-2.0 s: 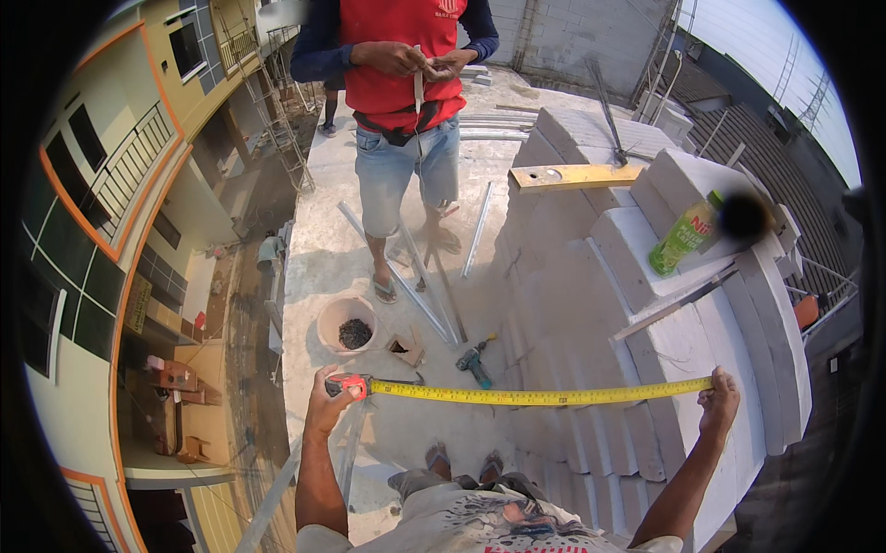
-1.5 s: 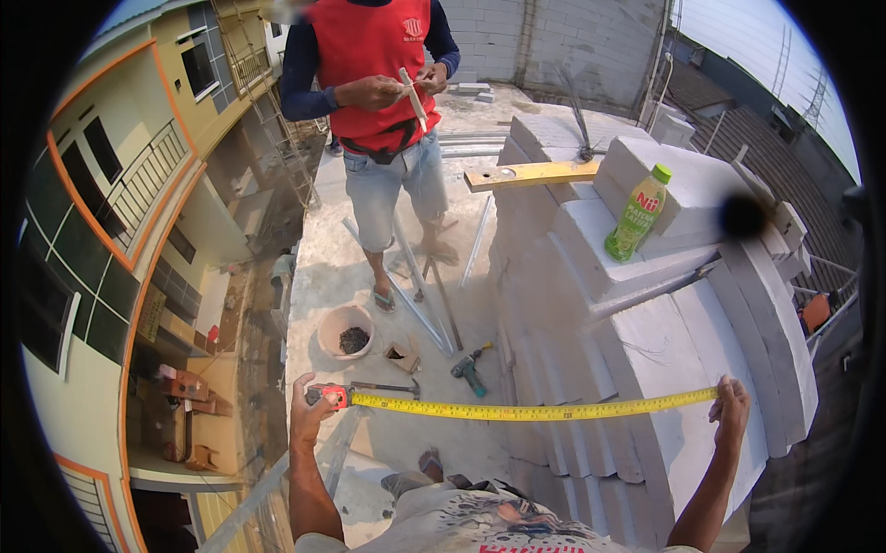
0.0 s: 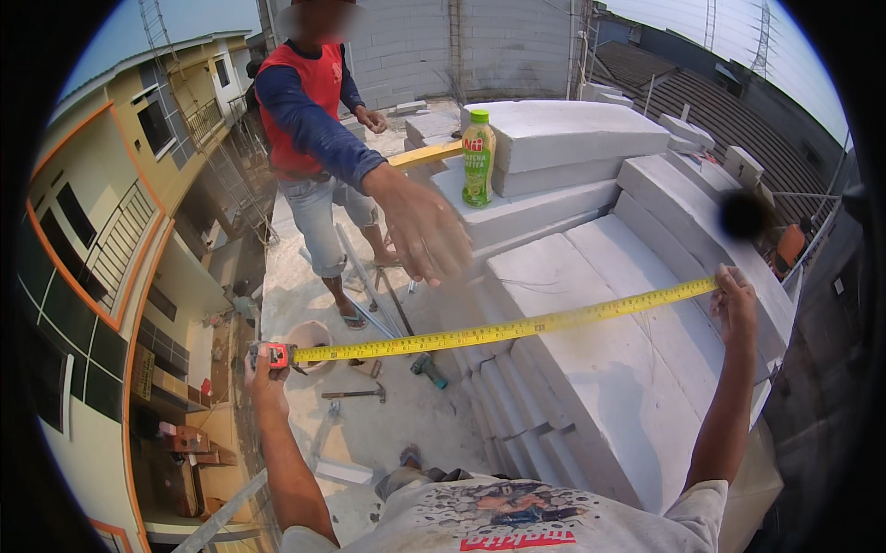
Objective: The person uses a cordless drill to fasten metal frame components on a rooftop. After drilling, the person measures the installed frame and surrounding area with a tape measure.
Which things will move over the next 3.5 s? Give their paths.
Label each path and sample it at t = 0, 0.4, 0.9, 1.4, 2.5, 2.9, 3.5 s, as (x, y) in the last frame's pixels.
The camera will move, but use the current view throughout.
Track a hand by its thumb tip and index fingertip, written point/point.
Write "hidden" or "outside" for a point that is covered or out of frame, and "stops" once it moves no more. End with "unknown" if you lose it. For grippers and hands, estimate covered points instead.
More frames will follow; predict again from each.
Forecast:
red tape measure with yellow blade: (275, 357) (256, 361) (358, 315) (462, 279) outside outside outside
left hand: (259, 353)/(260, 346) (233, 358)/(245, 350) (333, 305)/(360, 303) (424, 270)/(451, 288) (647, 456)/(650, 444) (649, 498)/(656, 488) (634, 507)/(648, 501)
right hand: (720, 266)/(716, 275) (619, 111)/(617, 127) (396, 267)/(424, 254) (435, 275)/(500, 252) outside outside outside

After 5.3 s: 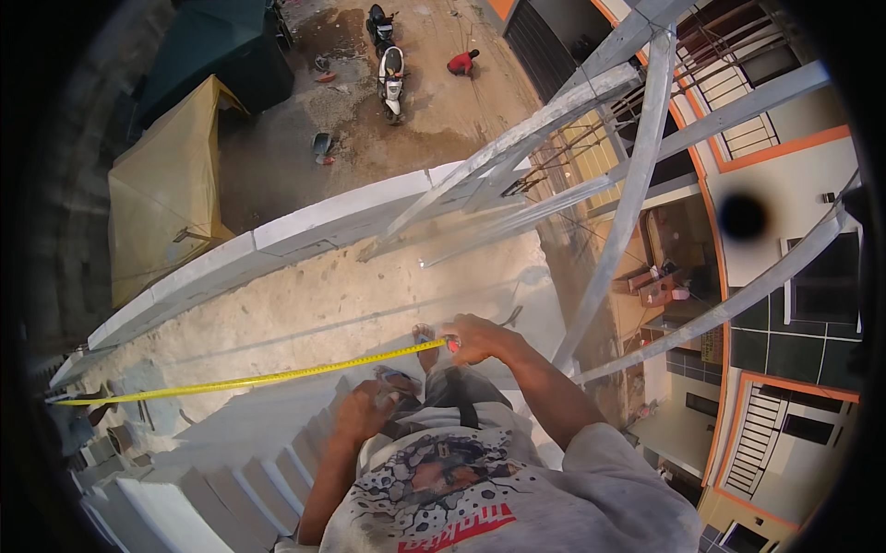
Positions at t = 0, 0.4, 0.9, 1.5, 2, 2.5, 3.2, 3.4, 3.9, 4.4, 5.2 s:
red tape measure with yellow blade: (453, 343) (434, 367) (414, 331) (448, 289) (441, 264) (457, 263) (470, 265) (476, 269) (476, 276) (450, 269) (496, 276)
left hand: (393, 400)/(385, 389) (409, 421)/(405, 411) (406, 426)/(402, 419) (437, 368)/(428, 371) (449, 313)/(441, 308) (466, 313)/(461, 305) (444, 316)/(437, 309) (444, 312)/(437, 305) (446, 312)/(440, 308) (428, 291)/(423, 279) (436, 296)/(430, 278)
right hand: (456, 365)/(438, 342) (432, 386)/(423, 369) (420, 348)/(408, 324) (449, 301)/(440, 287) (445, 275)/(434, 261) (460, 273)/(451, 260) (471, 273)/(462, 260) (477, 277)/(467, 266) (478, 284)/(470, 272) (452, 278)/(442, 265) (495, 283)/(488, 267)

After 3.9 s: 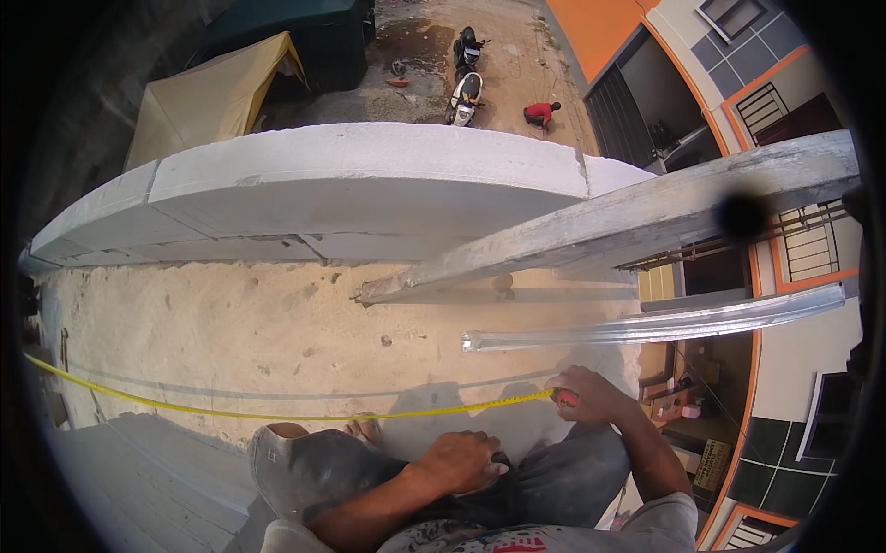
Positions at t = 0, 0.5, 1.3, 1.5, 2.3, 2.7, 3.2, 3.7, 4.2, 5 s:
red tape measure with yellow blade: (563, 397) (530, 379) (597, 405) (610, 398) (599, 383) (587, 393) (589, 395) (588, 395) (634, 395) (687, 374)
left hand: (504, 470)/(489, 452) (507, 461)/(501, 422) (489, 429)/(485, 386) (485, 419)/(474, 399) (471, 386)/(465, 369) (460, 388)/(450, 369) (444, 403)/(442, 391) (434, 397)/(430, 383) (450, 388)/(440, 380) (456, 358)/(444, 355)
right hand: (564, 414)/(552, 387) (529, 398)/(515, 367) (590, 417)/(590, 387) (598, 411)/(600, 382) (591, 393)/(589, 369) (581, 403)/(580, 378) (583, 401)/(582, 375) (582, 402)/(583, 379) (621, 399)/(628, 375) (674, 376)/(682, 352)

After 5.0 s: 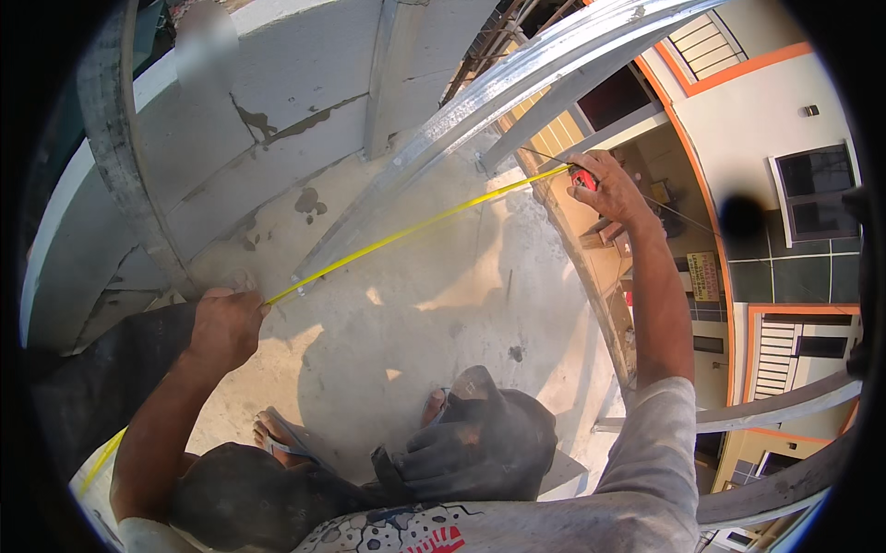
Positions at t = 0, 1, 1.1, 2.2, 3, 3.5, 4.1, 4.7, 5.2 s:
red tape measure with yellow blade: (583, 177) (588, 155) (590, 151) (590, 152) (524, 129) (585, 143) (584, 139) (543, 120) (583, 148)
left hand: (262, 313)/(251, 317) (258, 276)/(236, 299) (258, 274)/(237, 297) (262, 267)/(250, 270) (263, 264)/(253, 264) (263, 267)/(255, 270) (267, 270)/(266, 259) (253, 267)/(243, 272) (253, 270)/(246, 270)
right hand: (580, 194)/(573, 159) (570, 125)/(572, 119) (567, 124)/(571, 119) (573, 128)/(574, 121) (574, 128)/(570, 120) (574, 129)/(567, 120) (572, 126)/(567, 118) (562, 120)/(558, 113) (557, 121)/(555, 114)

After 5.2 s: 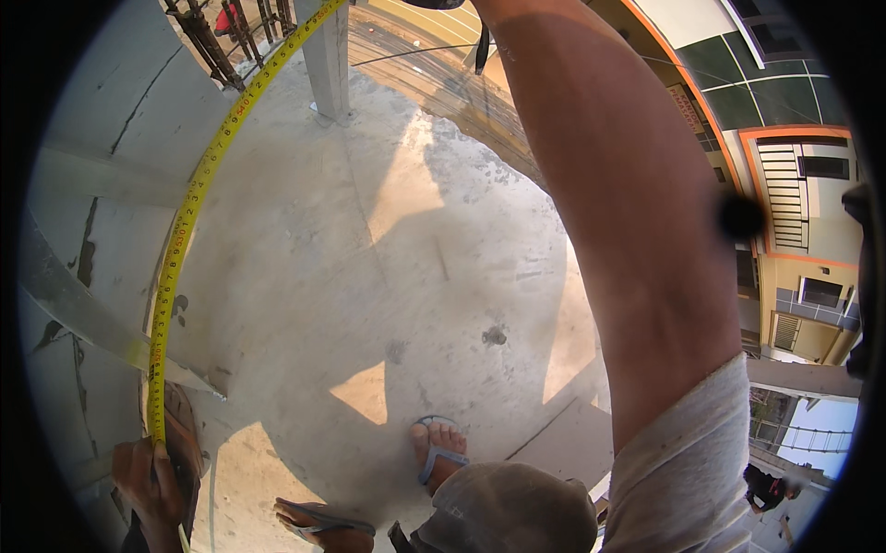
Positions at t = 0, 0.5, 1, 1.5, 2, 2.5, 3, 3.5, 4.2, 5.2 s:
red tape measure with yellow blade: (436, 4) (336, 2) outside (419, 7) (409, 2) outside outside outside outside (305, 2)
right hand: outside outside outside outside outside outside (366, 8)/outside outside outside (377, 8)/outside

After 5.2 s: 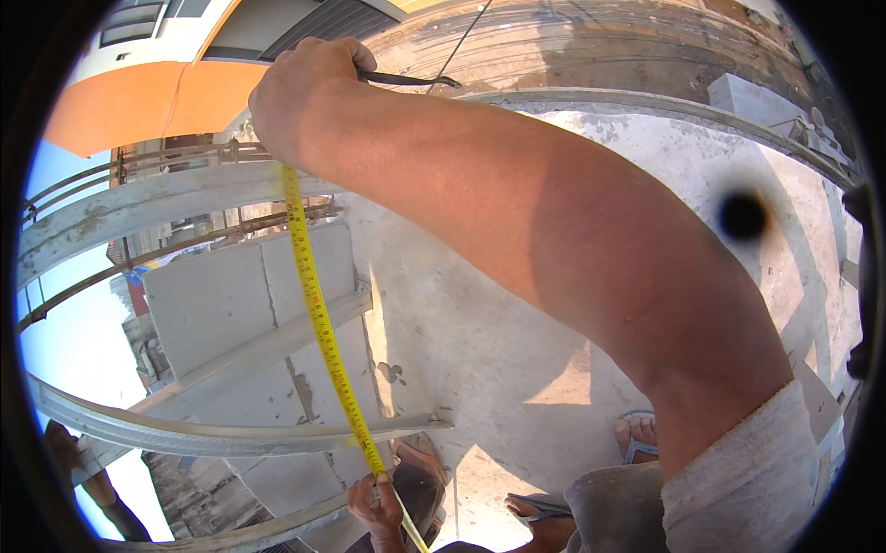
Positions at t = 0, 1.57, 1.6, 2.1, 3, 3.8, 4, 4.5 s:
red tape measure with yellow blade: (289, 171) (290, 148) (290, 146) (295, 231) (311, 109) (534, 334) (526, 385) (552, 385)
left hand: (382, 477)/(384, 482) (381, 477)/(382, 477) (382, 477)/(383, 477) (388, 472)/(384, 469) (455, 454)/(456, 453) (504, 435)/(508, 427) (500, 434)/(505, 427) (523, 429)/(526, 425)
right hand: (325, 135)/(311, 113) (301, 123)/(312, 103) (304, 125)/(316, 107) (310, 101)/(331, 81) outside (574, 343)/(550, 295) (553, 413)/(535, 372) (582, 401)/(561, 370)

